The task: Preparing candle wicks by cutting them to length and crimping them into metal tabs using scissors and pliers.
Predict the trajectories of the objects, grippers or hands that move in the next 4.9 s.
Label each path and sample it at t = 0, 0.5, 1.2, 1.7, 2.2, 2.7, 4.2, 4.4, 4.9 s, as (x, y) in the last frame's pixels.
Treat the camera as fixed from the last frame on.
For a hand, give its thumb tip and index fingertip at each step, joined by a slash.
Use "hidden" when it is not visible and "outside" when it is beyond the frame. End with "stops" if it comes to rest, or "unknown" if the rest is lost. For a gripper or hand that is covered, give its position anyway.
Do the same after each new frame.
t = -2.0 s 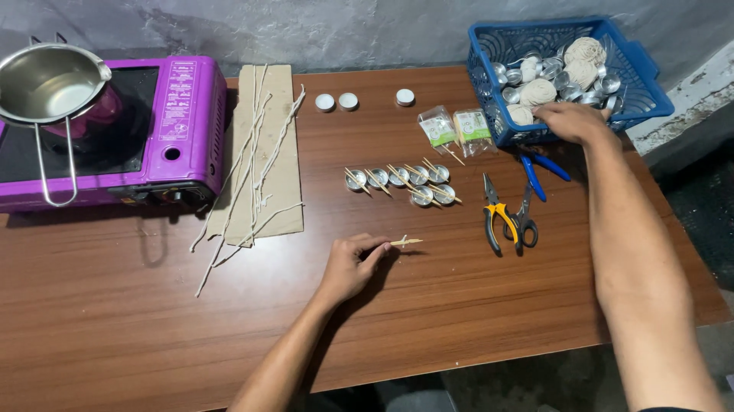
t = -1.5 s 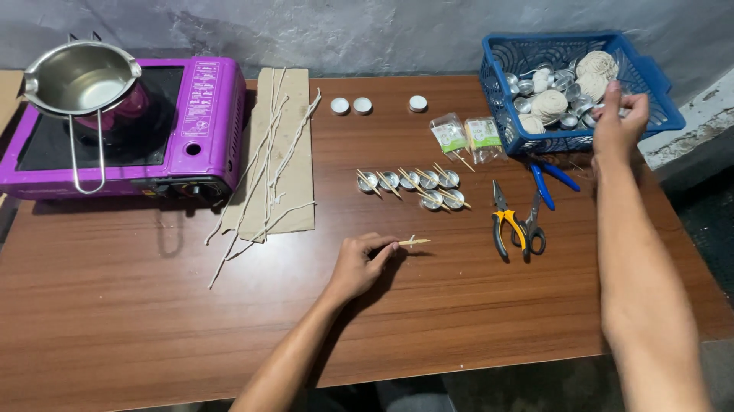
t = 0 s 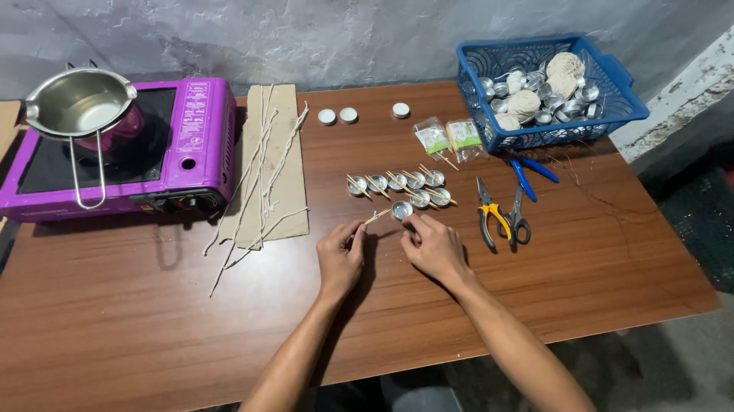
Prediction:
toothpick pair with wick: (376, 216) (381, 219) (390, 230) (400, 216) (403, 199) stops
long white wick string: (265, 232) (265, 232) (265, 232) (265, 232) (265, 232) (265, 232) (265, 232) (265, 232) (293, 209)
left hand: (364, 227)/(368, 221) (370, 230)/(373, 224) (379, 238)/(382, 230) (371, 232)/(368, 215) (373, 231)/(375, 228) (374, 231)/(375, 231) (360, 227)/(364, 224) (326, 212)/(326, 205) (281, 215)/(278, 218)
right hand: (406, 234)/(405, 226) (408, 234)/(402, 218) (405, 230)/(399, 226) (417, 220)/(412, 215) (420, 212)/(419, 207) (414, 213)/(414, 208) (421, 226)/(430, 238) (422, 227)/(430, 239) (506, 215)/(508, 222)

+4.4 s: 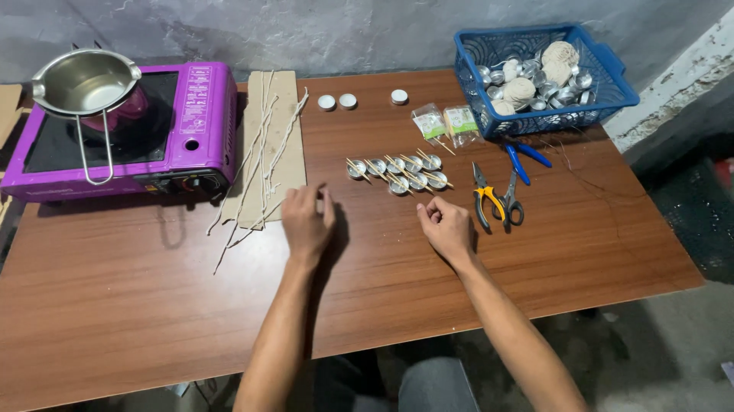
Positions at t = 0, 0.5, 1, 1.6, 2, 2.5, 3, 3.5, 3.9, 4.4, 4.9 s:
long white wick string: (264, 219) (295, 191) (301, 181) (323, 191) (342, 196) (375, 214) (372, 212) (383, 217) stops
black-handled scissors: (509, 198) (509, 198) (514, 199) (527, 214) (522, 219) (528, 234) (554, 258) (420, 263) (399, 249) stops
left hand: (327, 193)/(327, 186) (283, 198)/(280, 200) (292, 191)/(293, 187) (320, 200)/(316, 193) (337, 202)/(335, 196) (371, 220)/(371, 211) (370, 218)/(369, 214) (377, 221)/(378, 220) stops
right hand: (421, 208)/(429, 220) (502, 196)/(503, 203) (520, 213)/(526, 211) (534, 220)/(536, 217) (513, 237)/(518, 234) (539, 257)/(547, 250) (552, 284)/(551, 274) (414, 287)/(422, 293) (395, 265)/(402, 277) stops

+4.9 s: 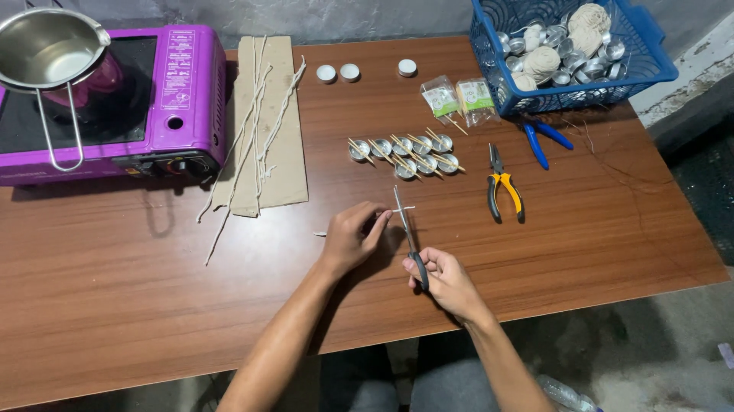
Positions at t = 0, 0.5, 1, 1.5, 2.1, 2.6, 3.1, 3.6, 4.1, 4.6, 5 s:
long white wick string: (393, 211) (394, 212) (401, 215) (401, 216) (401, 215) (401, 213) (401, 214) (399, 214) (359, 186) (247, 192) (253, 206)
black-handled scissors: (412, 243) (412, 243) (421, 244) (425, 245) (432, 244) (433, 244) (439, 248) (432, 247) (478, 241) (589, 205) (571, 189)
left hand: (390, 214)/(390, 212) (389, 215)/(391, 213) (403, 222)/(404, 217) (401, 223)/(403, 216) (402, 222)/(403, 216) (401, 220)/(400, 214) (400, 227)/(402, 216) (400, 221)/(399, 215) (353, 200)/(358, 186) (298, 176)/(301, 169) (310, 177)/(312, 168)
right hand: (405, 261)/(410, 271) (405, 262)/(412, 271) (413, 255)/(417, 273) (418, 250)/(423, 275) (418, 250)/(422, 276) (414, 250)/(419, 276) (413, 246)/(417, 274) (411, 250)/(418, 274) (461, 257)/(470, 254) (565, 222)/(580, 213) (563, 218)/(576, 212)

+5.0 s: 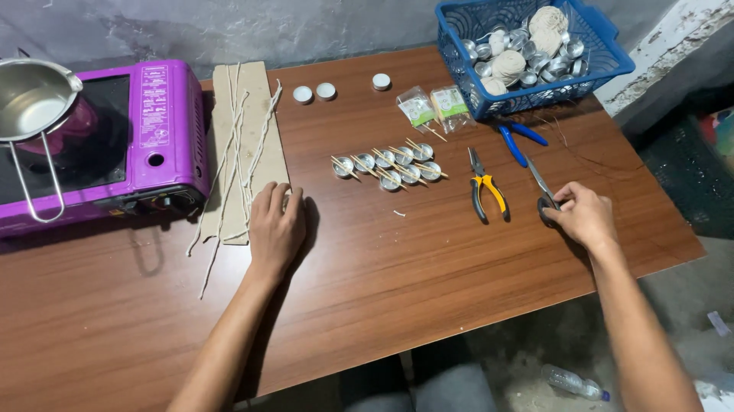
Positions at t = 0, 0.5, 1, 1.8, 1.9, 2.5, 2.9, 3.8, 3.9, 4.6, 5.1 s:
long white wick string: (241, 233) (250, 221) stops
clear packet with green label: (415, 108) (415, 108) (410, 105) (423, 89) (422, 90) (420, 90) (412, 104) stops
wooden toothpick: (436, 133) (436, 133) (436, 133) (436, 133) (436, 133) (436, 133) (436, 133) (442, 119) (439, 119) (450, 127) (459, 132)
wooden toothpick: hidden hidden hidden hidden hidden hidden hidden (420, 135) (420, 135) (419, 138) (457, 130)
right hand: (545, 212)/(556, 205) (484, 152)/(485, 148) (405, 116)/(403, 93) (417, 95)/(424, 72) (416, 94)/(424, 71) (415, 94)/(422, 74) (419, 86)/(427, 86) (449, 132)/(455, 130) (442, 130)/(444, 127) (424, 134)/(423, 131) (474, 138)/(467, 148)

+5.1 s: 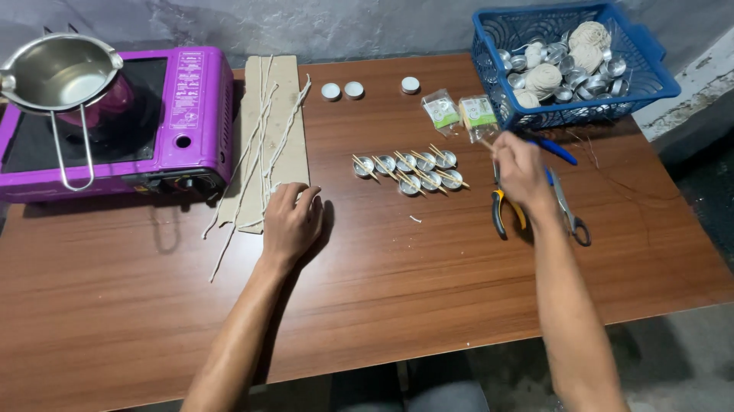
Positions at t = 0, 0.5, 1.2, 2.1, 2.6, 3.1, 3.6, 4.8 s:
wooden toothpick: (486, 144) (402, 215) (400, 223) (397, 227) (394, 225) (393, 222) (396, 223) (397, 216)
wooden toothpick: (485, 142) (409, 207) (404, 215) (395, 221) (393, 223) (393, 221) (395, 222) (396, 213)
left hand: (315, 200)/(318, 192) (381, 227)/(381, 213) (384, 226)/(384, 223) stops
right hand: (502, 152)/(494, 161) (418, 215)/(415, 212) (413, 218)/(403, 211) (404, 225)/(402, 220) (403, 225)/(399, 222) (404, 222)/(400, 220) (403, 224)/(400, 222) (412, 211)/(410, 204)

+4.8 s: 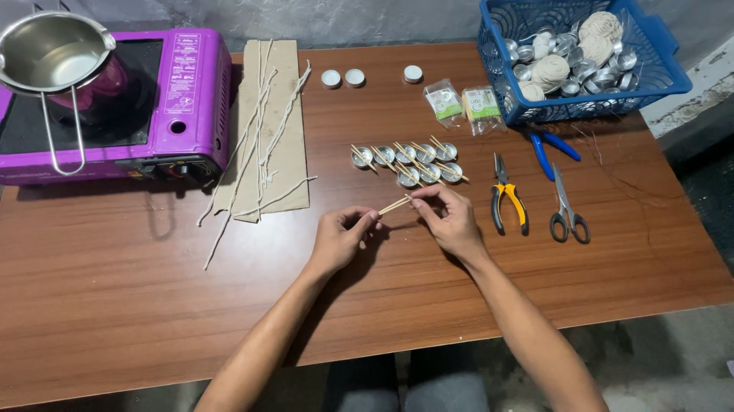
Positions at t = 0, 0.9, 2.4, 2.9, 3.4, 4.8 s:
wooden toothpick: (395, 207) (395, 213) (389, 224) stops
wooden toothpick: (393, 204) (394, 210) (389, 221) stops
left hand: (378, 216)/(382, 216) (379, 219)/(384, 219) (378, 225)/(381, 229) (383, 231)/(387, 224) (388, 235)/(388, 227) (388, 230)/(387, 240)
right hand: (410, 203)/(408, 195) (396, 217)/(398, 193) (397, 223)/(392, 218) stops

